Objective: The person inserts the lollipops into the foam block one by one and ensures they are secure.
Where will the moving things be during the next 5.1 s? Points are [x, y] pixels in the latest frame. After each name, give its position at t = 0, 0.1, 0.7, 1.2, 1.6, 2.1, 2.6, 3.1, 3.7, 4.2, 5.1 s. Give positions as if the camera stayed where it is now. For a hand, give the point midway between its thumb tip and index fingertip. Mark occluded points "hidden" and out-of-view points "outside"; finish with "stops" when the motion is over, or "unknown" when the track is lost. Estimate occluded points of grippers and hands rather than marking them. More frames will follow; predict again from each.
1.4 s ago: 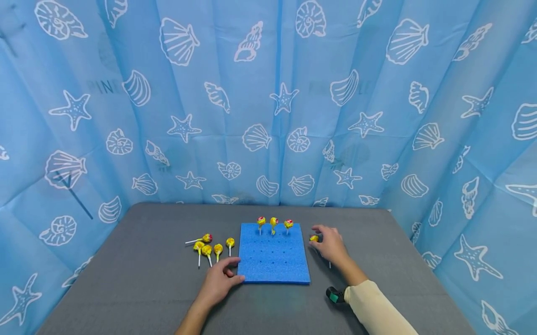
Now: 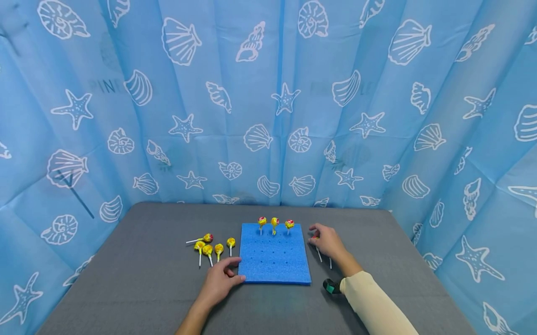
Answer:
yellow lollipop: [315, 240] [315, 240] [315, 233] [310, 228] [304, 230] [299, 232] [296, 234] [296, 236] stops
right hand: [314, 236] [315, 235] [315, 227] [310, 223] [305, 223] [300, 227] [297, 228] [296, 230] stops

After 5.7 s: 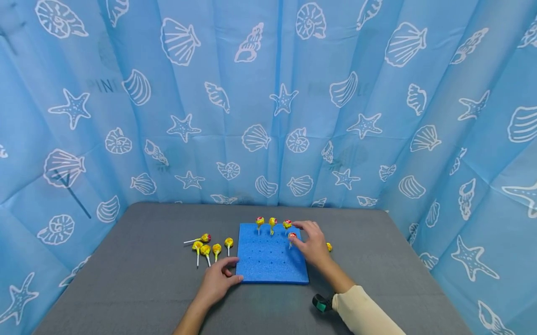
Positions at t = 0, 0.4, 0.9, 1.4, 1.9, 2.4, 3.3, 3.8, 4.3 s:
yellow lollipop: [328, 249] [328, 249] [328, 249] [328, 249] [326, 249] [327, 249] [323, 228] [315, 210] [303, 203]
right hand: [296, 232] [303, 231] [314, 236] [323, 241] [330, 245] [330, 248] [325, 224] [317, 206] [306, 199]

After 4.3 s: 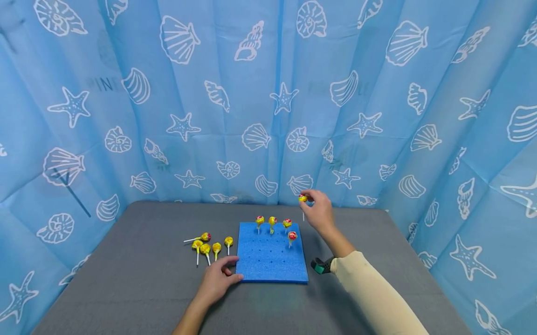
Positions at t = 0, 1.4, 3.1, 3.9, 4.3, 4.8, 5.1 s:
yellow lollipop: [303, 202] [281, 228] [279, 232] stops
right hand: [306, 198] [284, 224] [282, 230] [291, 226] [299, 230] [305, 237] [304, 243]

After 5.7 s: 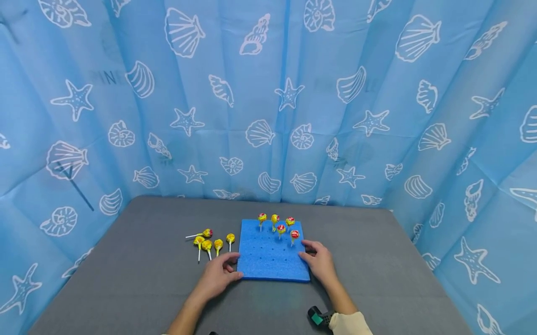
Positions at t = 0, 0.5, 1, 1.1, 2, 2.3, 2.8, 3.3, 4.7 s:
yellow lollipop: [231, 240] [231, 240] [231, 240] [231, 240] [232, 238] [231, 239] [232, 234] [240, 220] [258, 226]
left hand: [247, 266] [245, 250] [242, 233] [241, 233] [240, 237] [241, 239] [242, 233] [248, 218] [264, 222]

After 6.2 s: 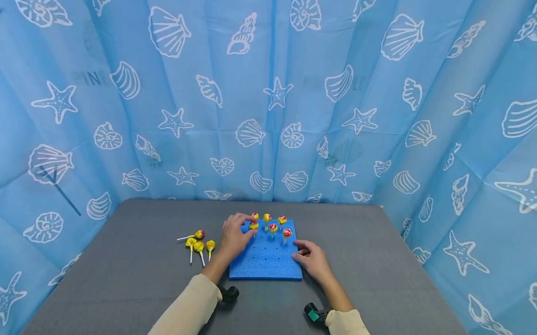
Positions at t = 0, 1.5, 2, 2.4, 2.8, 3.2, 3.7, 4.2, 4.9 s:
yellow lollipop: [210, 248] [210, 248] [210, 248] [211, 246] [212, 246] [215, 240] [220, 235] [229, 229] [235, 230]
left hand: [261, 225] [233, 237] [224, 241] [223, 242] [223, 243] [226, 237] [231, 232] [239, 226] [244, 226]

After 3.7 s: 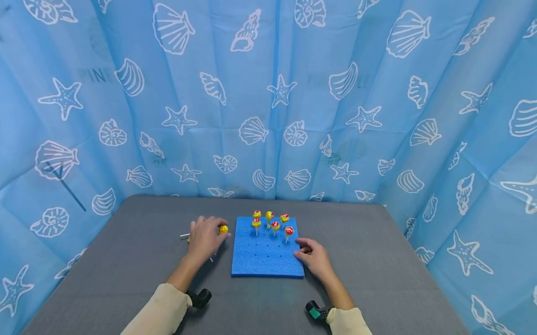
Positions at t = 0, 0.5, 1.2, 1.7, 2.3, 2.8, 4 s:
yellow lollipop: [223, 232] [231, 226] [238, 227] [243, 228] [246, 231] [248, 234] [248, 235]
left hand: [234, 229] [242, 224] [246, 224] [251, 224] [254, 227] [256, 231] [255, 232]

